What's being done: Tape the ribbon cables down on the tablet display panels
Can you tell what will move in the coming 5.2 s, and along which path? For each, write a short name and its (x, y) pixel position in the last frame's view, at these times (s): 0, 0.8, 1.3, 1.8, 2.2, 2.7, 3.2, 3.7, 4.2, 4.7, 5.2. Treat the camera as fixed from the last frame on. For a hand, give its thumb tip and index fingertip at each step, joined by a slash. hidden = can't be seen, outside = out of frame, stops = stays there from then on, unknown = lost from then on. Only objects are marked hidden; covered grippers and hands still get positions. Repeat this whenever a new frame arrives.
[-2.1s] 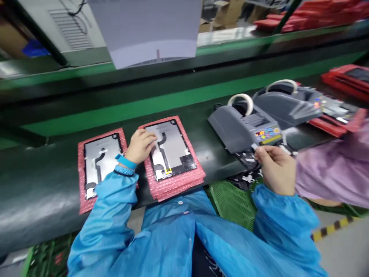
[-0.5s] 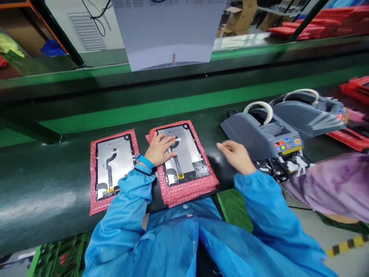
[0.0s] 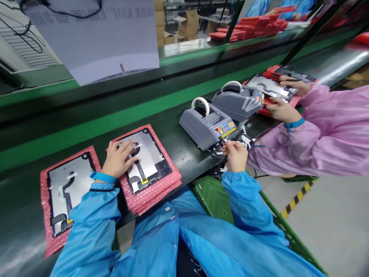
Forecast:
short white tape strip: (225, 141) (240, 136) (170, 136) (164, 132) (161, 136) (160, 136) (159, 141) (156, 145) (156, 148) stops
short white tape strip: hidden (226, 141) (163, 151) (158, 147) (158, 150) (159, 151) stops
left hand: (136, 156)/(137, 147) (156, 151)/(155, 147) (166, 149)/(161, 154) (158, 148)/(154, 153) (156, 150)/(154, 155) (156, 151)/(154, 156) (149, 145)/(149, 146) (151, 146)/(151, 149) (152, 147)/(152, 153) (153, 149)/(151, 153) (117, 164)/(118, 169)
right hand: (228, 139)/(227, 144) (226, 141)/(240, 142) (166, 150)/(174, 140) (160, 147)/(168, 137) (160, 149)/(164, 139) (161, 150)/(163, 140) (160, 142)/(163, 143) (158, 143)/(160, 144) (158, 146)/(160, 148) stops

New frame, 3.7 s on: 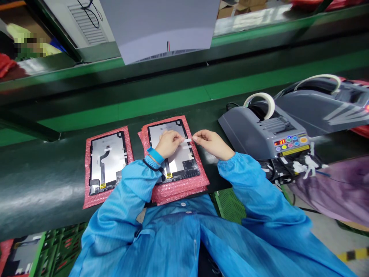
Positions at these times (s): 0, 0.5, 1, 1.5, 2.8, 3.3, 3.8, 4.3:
tablet display panel on pink bubble wrap: (174, 152) (174, 152) (174, 152) (173, 152) (107, 162) stops
short white tape strip: hidden hidden hidden (168, 137) hidden (108, 149) stops
short white tape strip: hidden hidden hidden hidden hidden (281, 163) (164, 140) (163, 140)
left hand: (182, 139)/(181, 143) (182, 140)/(180, 146) (183, 143)/(180, 146) (146, 149)/(145, 153) (110, 155)/(107, 149) (159, 145)/(160, 142) (164, 152)/(168, 144) (166, 153)/(167, 142)
right hand: (192, 138)/(193, 139) (189, 140)/(191, 143) (187, 142)/(192, 143) (188, 140)/(192, 143) (244, 161)/(241, 164) (276, 156)/(274, 161) (170, 137)/(170, 140) (168, 137)/(169, 139)

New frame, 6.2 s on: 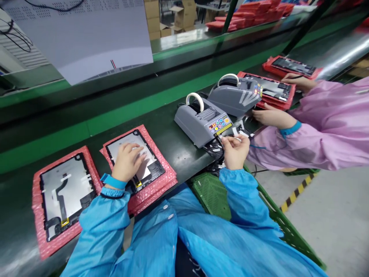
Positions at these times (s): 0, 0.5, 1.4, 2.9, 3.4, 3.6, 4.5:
short white tape strip: (235, 132) (158, 136) (153, 140) (150, 150) stops
short white tape strip: (221, 138) (153, 153) (152, 152) (149, 154) stops
left hand: (145, 154)/(145, 150) (154, 151)/(152, 156) (148, 153)/(148, 156) (144, 148)/(144, 153) (145, 149)/(144, 154) (146, 149)/(145, 154) (118, 162)/(118, 162)
right hand: (222, 138)/(236, 138) (155, 151)/(162, 140) (153, 150)/(155, 141) (148, 147)/(151, 149) (150, 147)/(152, 149) (150, 148)/(152, 149) (160, 148)/(156, 148)

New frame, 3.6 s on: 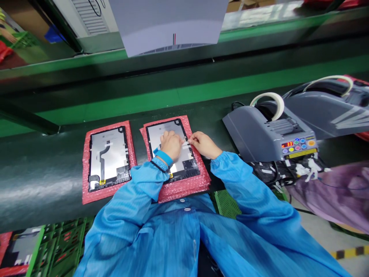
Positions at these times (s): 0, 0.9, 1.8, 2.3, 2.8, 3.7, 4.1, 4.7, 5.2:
tablet display panel on pink bubble wrap: (172, 151) (172, 153) (124, 156) (113, 157) (107, 159) stops
short white tape strip: hidden (167, 137) (120, 141) (110, 144) (107, 144) stops
short white tape strip: (186, 143) (184, 143) (143, 144) (128, 149) (123, 150) stops
short white tape strip: (186, 147) (185, 147) (147, 150) (128, 152) (124, 153) stops
short white tape strip: hidden hidden hidden hidden (288, 162) (169, 141) stops
left hand: (183, 140)/(180, 145) (155, 144)/(154, 144) (96, 163)/(100, 163) (86, 163)/(87, 163) (160, 146)/(162, 144) (165, 153)/(171, 147) (165, 153)/(171, 147) (166, 153)/(169, 145) (168, 150)/(168, 141)
right hand: (189, 141)/(191, 143) (199, 144)/(193, 142) (139, 146)/(136, 144) (141, 165)/(138, 161) (298, 160)/(287, 167) (172, 138)/(172, 141) (168, 140)/(172, 139) (266, 159)/(257, 165) (313, 165)/(302, 169)

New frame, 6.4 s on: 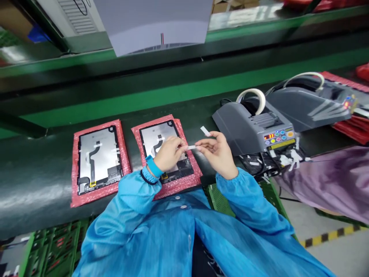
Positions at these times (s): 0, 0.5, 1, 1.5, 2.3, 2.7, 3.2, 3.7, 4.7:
short white tape strip: (205, 132) (192, 129) (187, 133) (187, 130) (180, 142) stops
short white tape strip: (191, 147) (184, 145) (181, 147) stops
left hand: (187, 147)/(185, 151) (179, 144)/(178, 148) (177, 147)/(176, 150) (178, 147)/(173, 150) (173, 142)/(174, 145) (174, 142)/(173, 145) (175, 143)/(173, 145) (169, 145)/(168, 143) (142, 154)/(143, 159)
right hand: (196, 148)/(207, 137) (186, 142)/(195, 134) (184, 145)/(189, 136) (182, 146)/(190, 134) (185, 139)/(186, 142) (182, 141)/(184, 143) (183, 142)/(185, 144) (188, 150)/(180, 144) (174, 147)/(177, 144)

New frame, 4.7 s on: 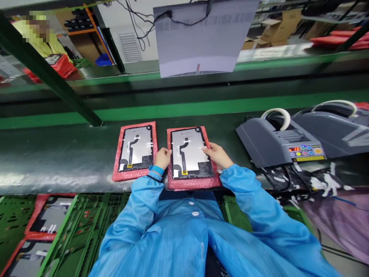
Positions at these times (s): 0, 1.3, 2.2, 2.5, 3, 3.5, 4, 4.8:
tablet display panel on pink bubble wrap: (191, 154) (137, 146) stops
short white tape strip: (187, 141) (139, 135) stops
short white tape strip: (204, 148) (151, 141) stops
short white tape strip: (204, 150) (150, 143) stops
short white tape strip: hidden (303, 168) (191, 144) stops
short white tape strip: hidden hidden hidden hidden hidden hidden (319, 165) (271, 151)
left hand: (170, 150)/(171, 154) (184, 145)/(184, 144) (189, 156)/(192, 149) (189, 157)/(192, 149) (190, 158)/(192, 149) (189, 155)/(191, 145) (190, 151)/(190, 143) (225, 155)/(222, 151)
right hand: (201, 147)/(203, 146) (309, 168)/(299, 174) (194, 143)/(193, 146) (193, 143)/(192, 145) (192, 143)/(200, 146) (293, 166)/(282, 175) (326, 167)/(316, 172) (256, 160)/(273, 157)

